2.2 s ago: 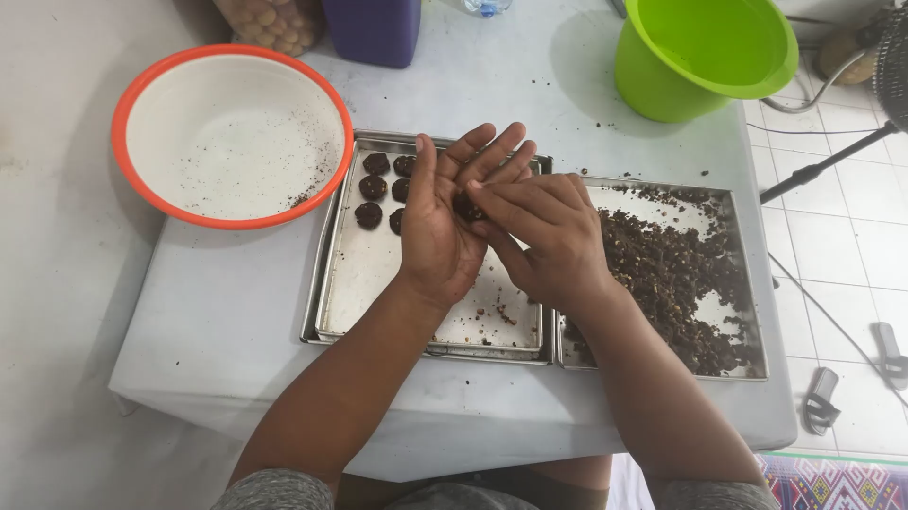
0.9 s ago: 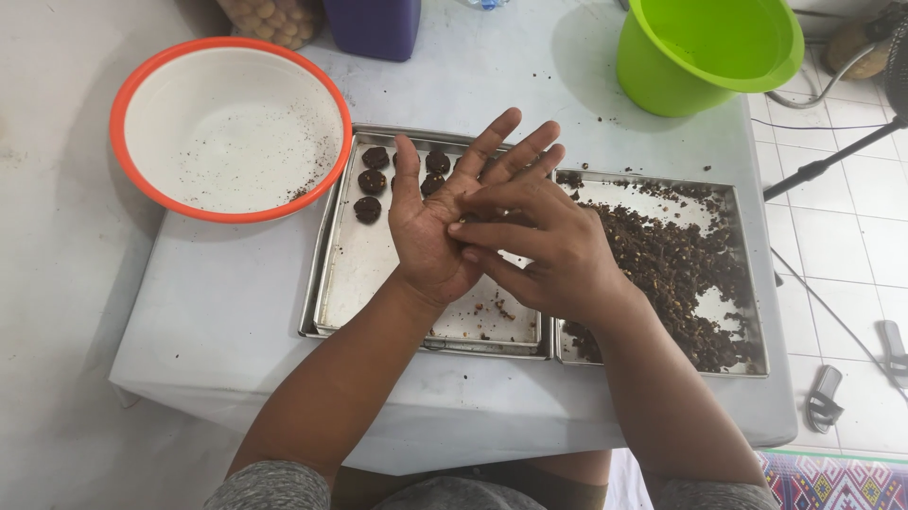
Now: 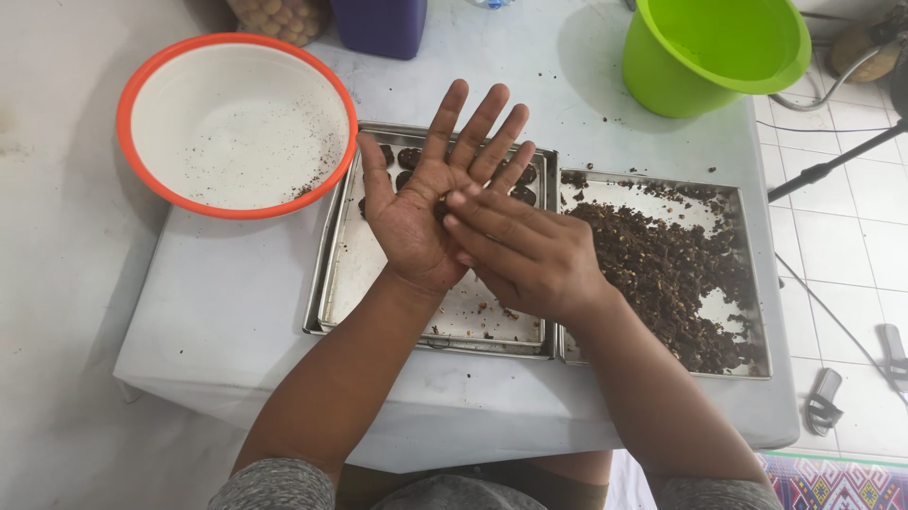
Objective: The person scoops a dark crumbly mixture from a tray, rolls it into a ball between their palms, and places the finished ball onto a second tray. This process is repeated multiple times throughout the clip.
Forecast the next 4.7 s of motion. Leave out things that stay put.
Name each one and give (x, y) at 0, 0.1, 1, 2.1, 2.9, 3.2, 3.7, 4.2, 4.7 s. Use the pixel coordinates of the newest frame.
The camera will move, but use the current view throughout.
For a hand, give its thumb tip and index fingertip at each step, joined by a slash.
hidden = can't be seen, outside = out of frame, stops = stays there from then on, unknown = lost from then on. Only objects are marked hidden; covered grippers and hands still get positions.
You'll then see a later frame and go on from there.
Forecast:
dark chocolate dough ball: (444, 208) (439, 210) (427, 200) (526, 161) (484, 214) (468, 221) stops
left hand: (362, 136)/(464, 87) (365, 133)/(462, 82) (342, 133)/(437, 70) (510, 166)/(518, 136) (292, 135)/(273, 102) (277, 130)/(264, 99) (261, 133)/(253, 109) (297, 127)/(295, 106) (351, 127)/(354, 112)
right hand: (463, 247)/(445, 228) (467, 242)/(440, 230) (449, 266)/(429, 217) (549, 171)/(542, 138) (494, 211)/(485, 197) (498, 223)/(486, 209) (482, 238)/(482, 232) (520, 200)/(516, 188) (719, 252)/(705, 235)

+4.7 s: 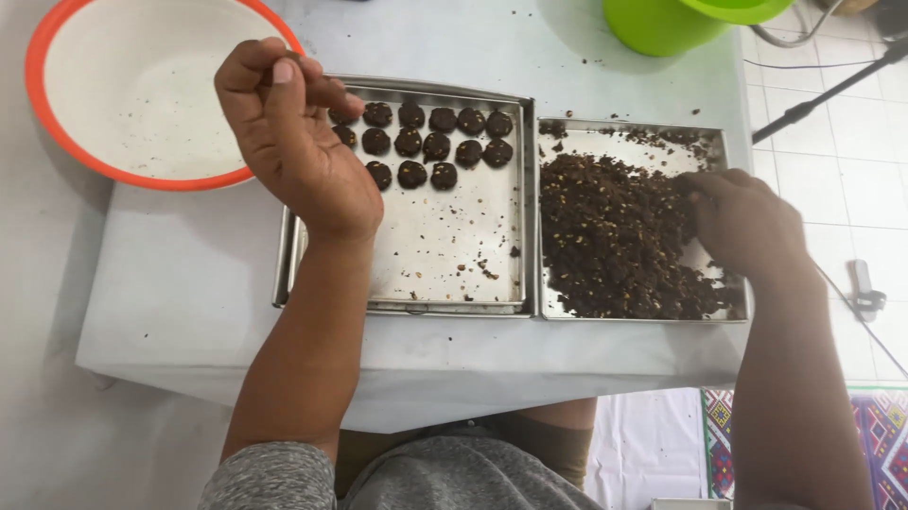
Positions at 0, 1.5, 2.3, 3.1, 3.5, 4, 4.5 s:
dark chocolate dough ball: hidden hidden (731, 171) (752, 173) (764, 174) (715, 162) (673, 163)
left hand: (282, 73)/(284, 55) (339, 80)/(343, 69) (351, 85)/(355, 74) (347, 86)/(350, 71) (352, 86)/(354, 74) (393, 100)/(395, 88) (516, 119)/(526, 112)
right hand: (700, 195)/(687, 178) (714, 223)/(686, 167) (743, 176)/(736, 146) (785, 163)/(767, 202) (775, 136)/(776, 124) (714, 144)/(718, 123) (784, 90)/(754, 132)

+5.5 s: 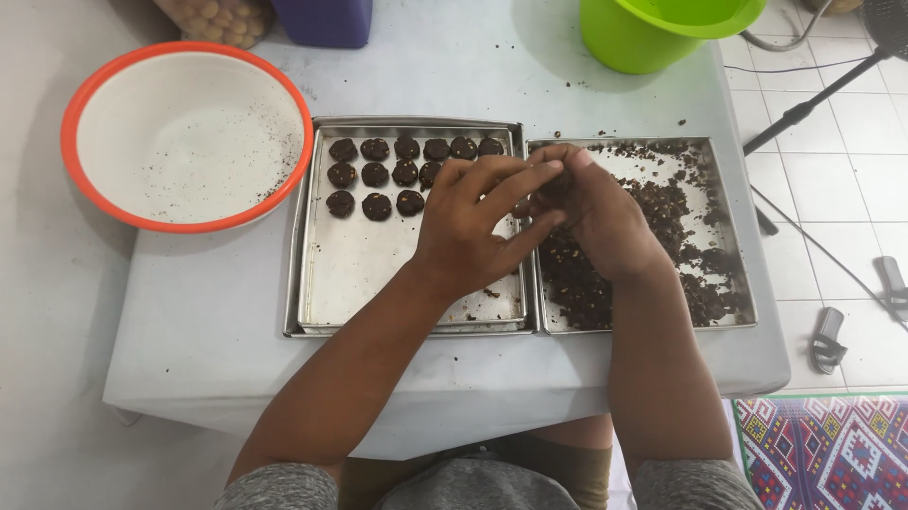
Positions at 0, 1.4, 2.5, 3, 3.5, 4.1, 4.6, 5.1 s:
dark chocolate dough ball: (556, 184) (542, 169) (525, 173) (528, 167) hidden hidden hidden hidden
small lump of dark dough: hidden hidden (596, 160) hidden hidden (630, 173) stops
left hand: (562, 209)/(558, 165) (537, 195)/(539, 148) (534, 196)/(531, 152) (519, 171)/(512, 129) (514, 173)/(511, 112) (400, 132)/(495, 108) (324, 155)/(413, 181) (354, 134)/(427, 130)
right hand: (584, 158)/(523, 165) (546, 184)/(555, 152) (599, 167)/(600, 149) (604, 167)/(621, 93) (693, 179)/(609, 211) (434, 206)/(453, 150) (484, 268)/(455, 223) (437, 257)/(422, 192)

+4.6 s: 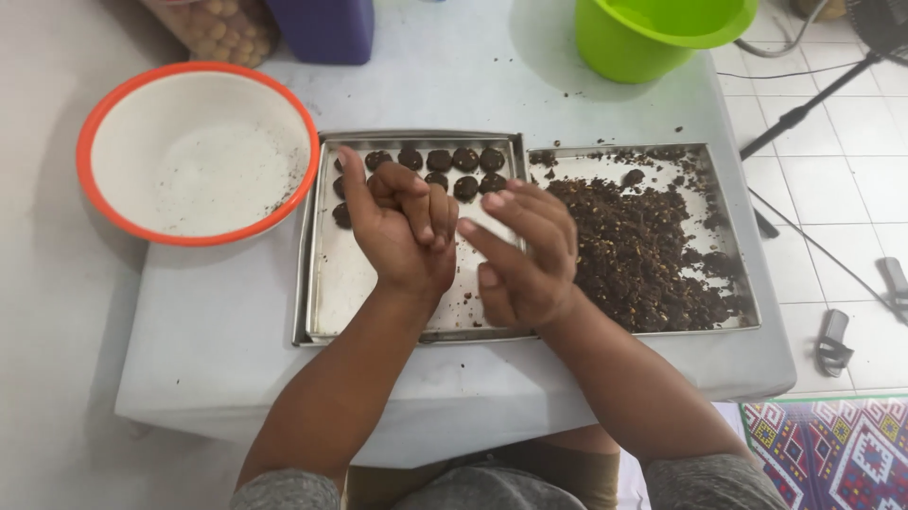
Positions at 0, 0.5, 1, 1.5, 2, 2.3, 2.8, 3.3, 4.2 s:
dark chocolate dough ball: hidden hidden hidden (420, 209) (442, 207) hidden hidden hidden (435, 203)
left hand: (332, 169)/(419, 192) (362, 149)/(432, 143) (380, 145)/(449, 135) (346, 156)/(408, 125) (359, 156)/(440, 107) (385, 150)/(471, 131) (462, 154)/(476, 114) (349, 154)/(424, 98) (330, 160)/(416, 100)
right hand: (490, 275)/(461, 232) (444, 266)/(428, 203) (438, 269)/(424, 203) (444, 258)/(428, 197) (468, 237)/(447, 195) (437, 301)/(435, 212) (458, 271)/(472, 176) (440, 313)/(417, 226) (476, 254)/(444, 186)

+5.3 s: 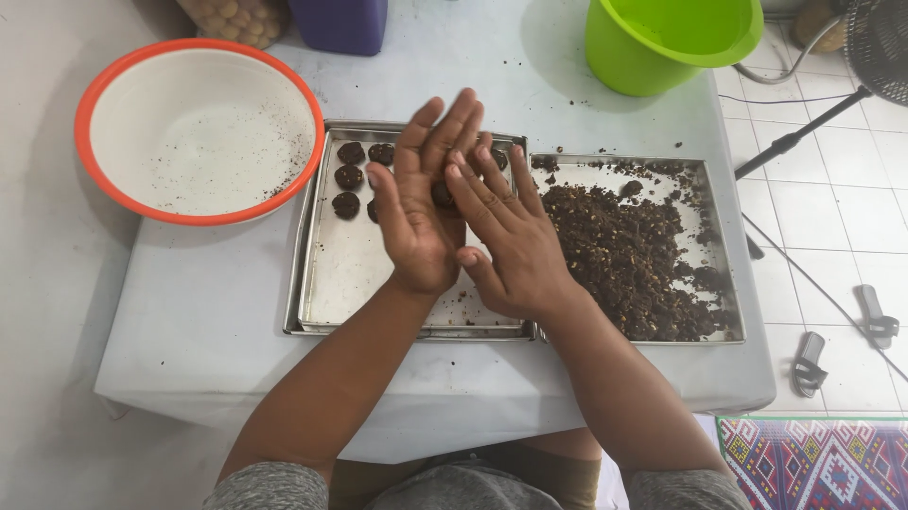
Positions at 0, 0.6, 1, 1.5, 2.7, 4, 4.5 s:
dark chocolate dough ball: (444, 193) (445, 191) (432, 201) (418, 211) (450, 241) (444, 216) (458, 207)
left hand: (372, 170)/(440, 108) (359, 161)/(430, 83) (368, 167)/(457, 86) (356, 138)/(398, 81) (346, 166)/(491, 105) (340, 154)/(415, 77) (356, 147)/(457, 84)
right hand: (463, 254)/(454, 172) (469, 250)/(455, 175) (447, 283)/(434, 201) (446, 259)/(426, 233) (449, 241)/(457, 180) (450, 235)/(453, 211) (483, 205)/(467, 189)

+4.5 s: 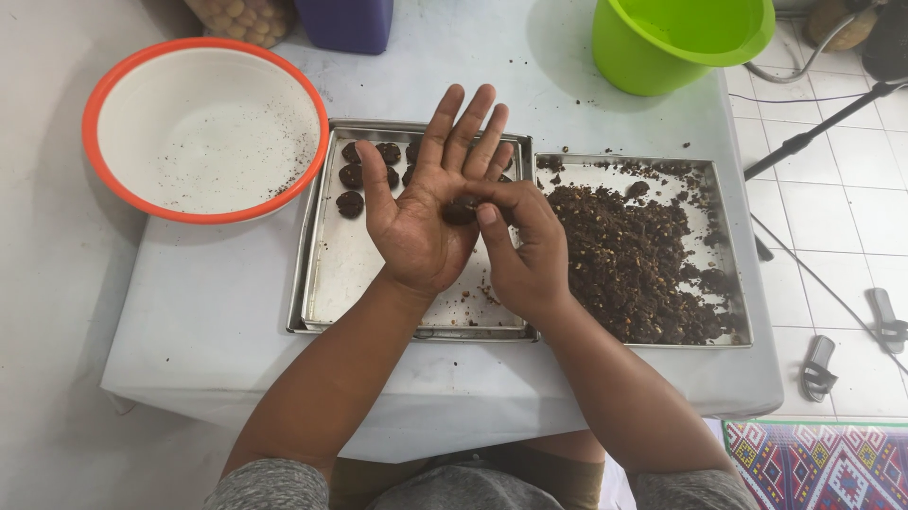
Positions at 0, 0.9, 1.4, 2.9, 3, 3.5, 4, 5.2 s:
dark chocolate dough ball: (461, 210) (405, 191) (422, 190) (439, 184) (435, 187) (436, 241) (434, 275) (446, 261)
left hand: (360, 148)/(462, 86) (347, 137)/(382, 119) (365, 142)/(403, 119) (394, 145)/(431, 88) (393, 144)/(428, 98) (443, 189)/(445, 169) (438, 255)/(435, 209) (454, 281)/(458, 278)
right hand: (487, 208)/(471, 191) (472, 218)/(466, 202) (464, 256)/(455, 230) (459, 248)/(479, 202) (461, 263)/(476, 235) (474, 281)/(468, 258) (470, 315)/(472, 274) (484, 313)/(487, 277)

